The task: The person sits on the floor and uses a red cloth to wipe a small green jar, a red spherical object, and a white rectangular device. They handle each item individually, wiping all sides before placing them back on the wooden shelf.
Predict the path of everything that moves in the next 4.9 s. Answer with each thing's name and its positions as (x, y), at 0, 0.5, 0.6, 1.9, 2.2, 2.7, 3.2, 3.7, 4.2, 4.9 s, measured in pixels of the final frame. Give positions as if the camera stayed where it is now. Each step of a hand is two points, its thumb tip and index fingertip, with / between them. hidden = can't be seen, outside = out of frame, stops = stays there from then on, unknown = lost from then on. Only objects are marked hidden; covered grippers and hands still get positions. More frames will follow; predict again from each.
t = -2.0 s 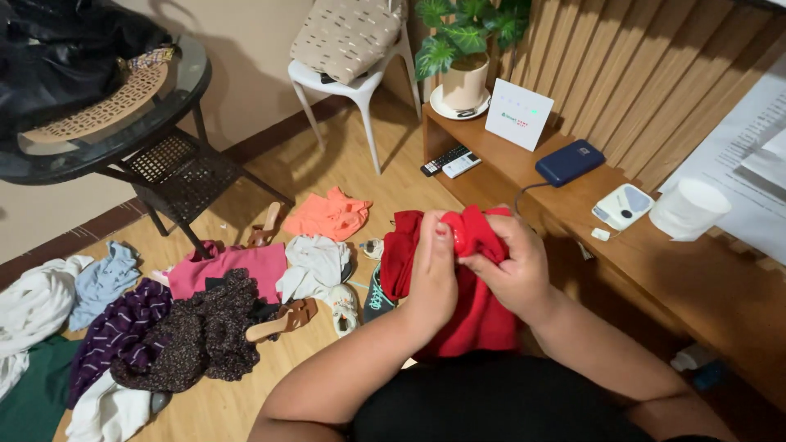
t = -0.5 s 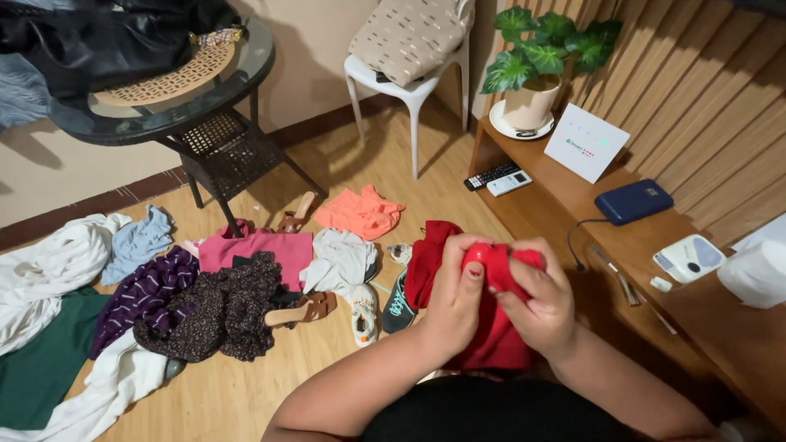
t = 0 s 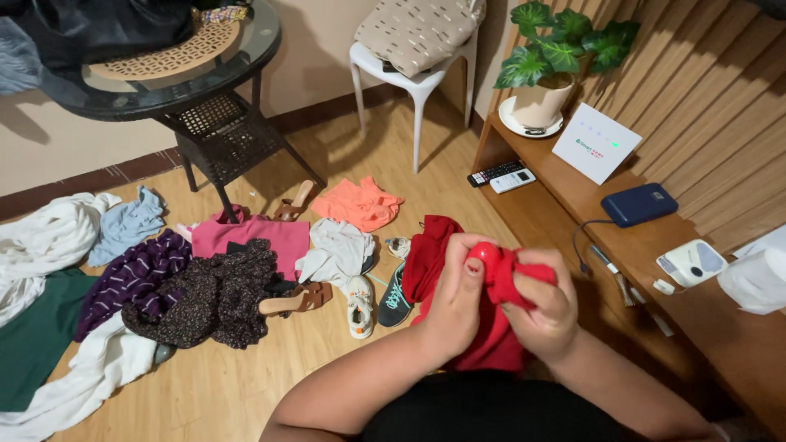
red cloth: (491, 317) (502, 309) (501, 311) (490, 299) (489, 305) (488, 305) (489, 308) (484, 302) (482, 302) (474, 290)
glossy red ball: (484, 260) (486, 265) (484, 264) (494, 249) (489, 252) (486, 256) (483, 261) (477, 251) (472, 245) (469, 239)
left hand: (470, 256)/(497, 242) (482, 276)/(495, 244) (480, 270)/(493, 242) (476, 247)/(512, 220) (492, 263)/(506, 219) (477, 262)/(501, 224) (480, 271)/(501, 229) (474, 262)/(489, 223) (468, 247)/(489, 225) (464, 247)/(460, 212)
right hand: (493, 290)/(505, 277) (490, 287)/(503, 243) (490, 284)/(500, 251) (494, 274)/(516, 276) (491, 264)/(508, 253) (484, 270)/(498, 251) (484, 281)/(504, 263) (484, 270)/(501, 261) (489, 271)/(491, 259) (475, 257)/(489, 220)

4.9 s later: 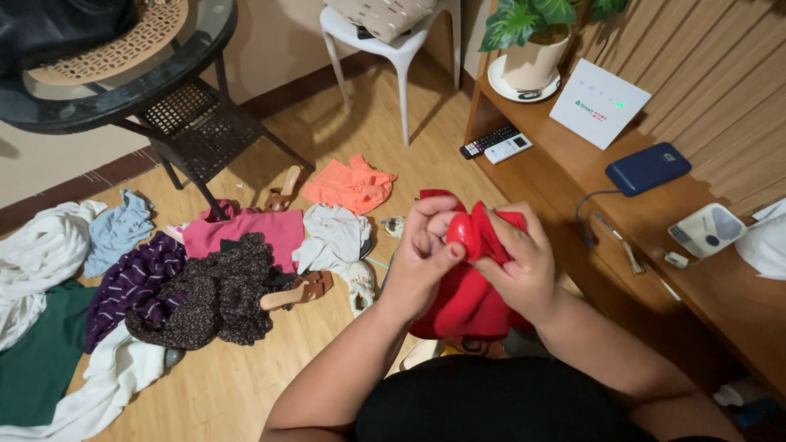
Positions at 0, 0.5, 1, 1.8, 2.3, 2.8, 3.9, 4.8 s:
red cloth: (472, 286) (482, 286) (481, 296) (482, 301) (496, 304) (492, 318) (475, 303) (474, 297)
glossy red ball: (462, 233) (482, 228) (480, 239) (476, 247) (488, 260) (483, 260) (466, 246) (468, 241)
left hand: (456, 245)/(449, 202) (469, 237)/(484, 200) (485, 258)/(489, 207) (477, 259)/(486, 210) (491, 277)/(498, 225) (490, 275)/(492, 227) (476, 261)/(471, 217) (461, 252)/(470, 208)
right hand: (470, 249)/(483, 210) (494, 250)/(504, 229) (491, 255)/(500, 237) (479, 257)/(498, 221) (495, 266)/(513, 235) (489, 269)/(499, 236) (478, 257)/(484, 242) (471, 255)/(489, 219)

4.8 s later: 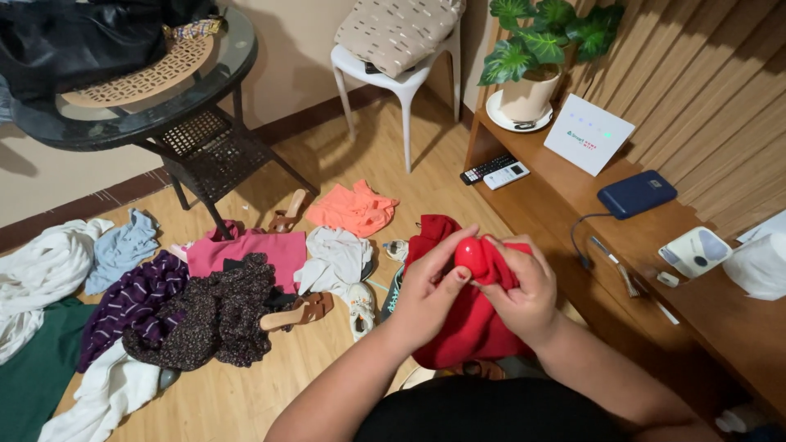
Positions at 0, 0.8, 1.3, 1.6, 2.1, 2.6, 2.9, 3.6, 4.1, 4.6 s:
red cloth: (475, 312) (478, 314) (480, 309) (480, 306) (479, 313) (483, 314) (479, 318) (468, 287) (452, 287) (458, 292)
glossy red ball: (470, 255) (474, 258) (477, 253) (474, 252) (475, 253) (475, 253) (477, 261) (437, 251) (416, 241) (422, 245)
left hand: (464, 265)/(473, 225) (472, 269)/(475, 225) (467, 260)/(478, 223) (477, 266)/(474, 221) (472, 261)/(475, 215) (469, 252)/(493, 235) (468, 262)/(496, 246) (424, 246)/(446, 228) (395, 232)/(421, 223) (408, 232)/(439, 229)
right hand: (473, 271)/(490, 237) (480, 263)/(484, 231) (482, 263)/(484, 227) (484, 262)/(480, 227) (485, 265)/(482, 237) (478, 270)/(485, 253) (478, 287)/(484, 275) (473, 250)/(461, 220) (469, 235)/(457, 243) (458, 239)/(460, 228)

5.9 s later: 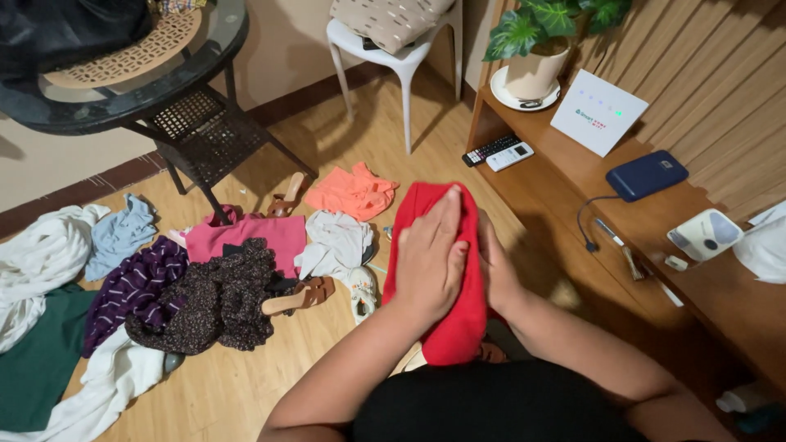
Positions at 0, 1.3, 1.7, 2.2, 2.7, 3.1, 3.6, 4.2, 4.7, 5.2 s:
red cloth: (457, 276) (480, 276) (477, 286) (464, 288) (472, 286) (473, 284) (472, 285) (465, 294) (458, 299) (458, 300)
glossy red ball: hidden hidden hidden (457, 226) (458, 233) (463, 234) (459, 235) (457, 239) (451, 239) (446, 238)
left hand: (463, 244)/(457, 192) (471, 249)/(460, 194) (469, 252)/(459, 202) (457, 238)/(454, 202) (465, 247)/(455, 218) (466, 247)/(464, 218) (459, 249)/(449, 217) (459, 254)/(456, 220) (442, 252)/(451, 229) (447, 252)/(432, 226)
right hand: (469, 241)/(466, 202) (497, 218)/(481, 214) (497, 219)/(480, 217) (475, 234)/(467, 221) (472, 221)/(459, 214) (490, 218)/(480, 209) (466, 248)/(461, 212) (474, 244)/(467, 217) (454, 247)/(452, 222) (458, 260)/(459, 216)

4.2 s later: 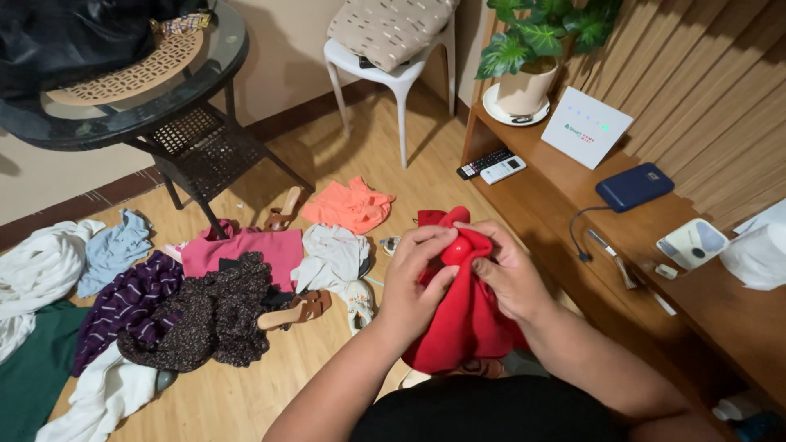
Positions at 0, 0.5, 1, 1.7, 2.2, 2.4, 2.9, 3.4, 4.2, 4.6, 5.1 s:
left hand: (458, 265)/(454, 231) (441, 263)/(449, 240) (446, 264)/(430, 238) (438, 251)/(446, 238) (431, 250)/(446, 240) (437, 249)/(442, 232) (448, 267)/(435, 235) (453, 264)/(451, 227) (454, 277)/(453, 246) (452, 270)/(452, 238) (453, 282)/(462, 257)
right hand: (472, 255)/(465, 229) (452, 258)/(450, 234) (457, 272)/(457, 228) (459, 273)/(460, 231) (457, 267)/(452, 229) (458, 250)/(469, 210) (451, 274)/(448, 224) (463, 258)/(458, 219) (471, 253)/(457, 231) (457, 251)/(459, 238) (467, 243)/(466, 250)

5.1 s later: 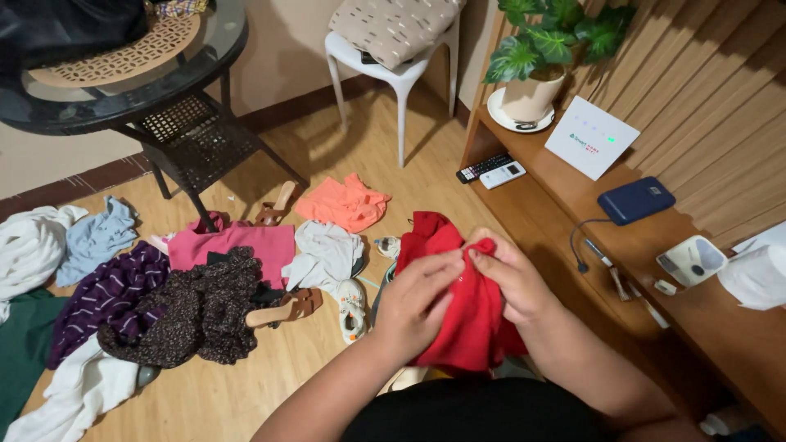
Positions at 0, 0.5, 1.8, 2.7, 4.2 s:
red cloth: (469, 309) (464, 304) (444, 323) (452, 300) (584, 307)
glossy red ball: (451, 271) (448, 276) (431, 253) (409, 247) (568, 252)
left hand: (453, 289)/(465, 265) (459, 294)/(455, 260) (428, 270)/(431, 238) (417, 259)/(402, 224) (575, 267)/(560, 241)
right hand: (468, 249)/(467, 256) (469, 272)/(470, 226) (431, 269)/(425, 239) (468, 249)/(461, 238) (584, 259)/(573, 238)

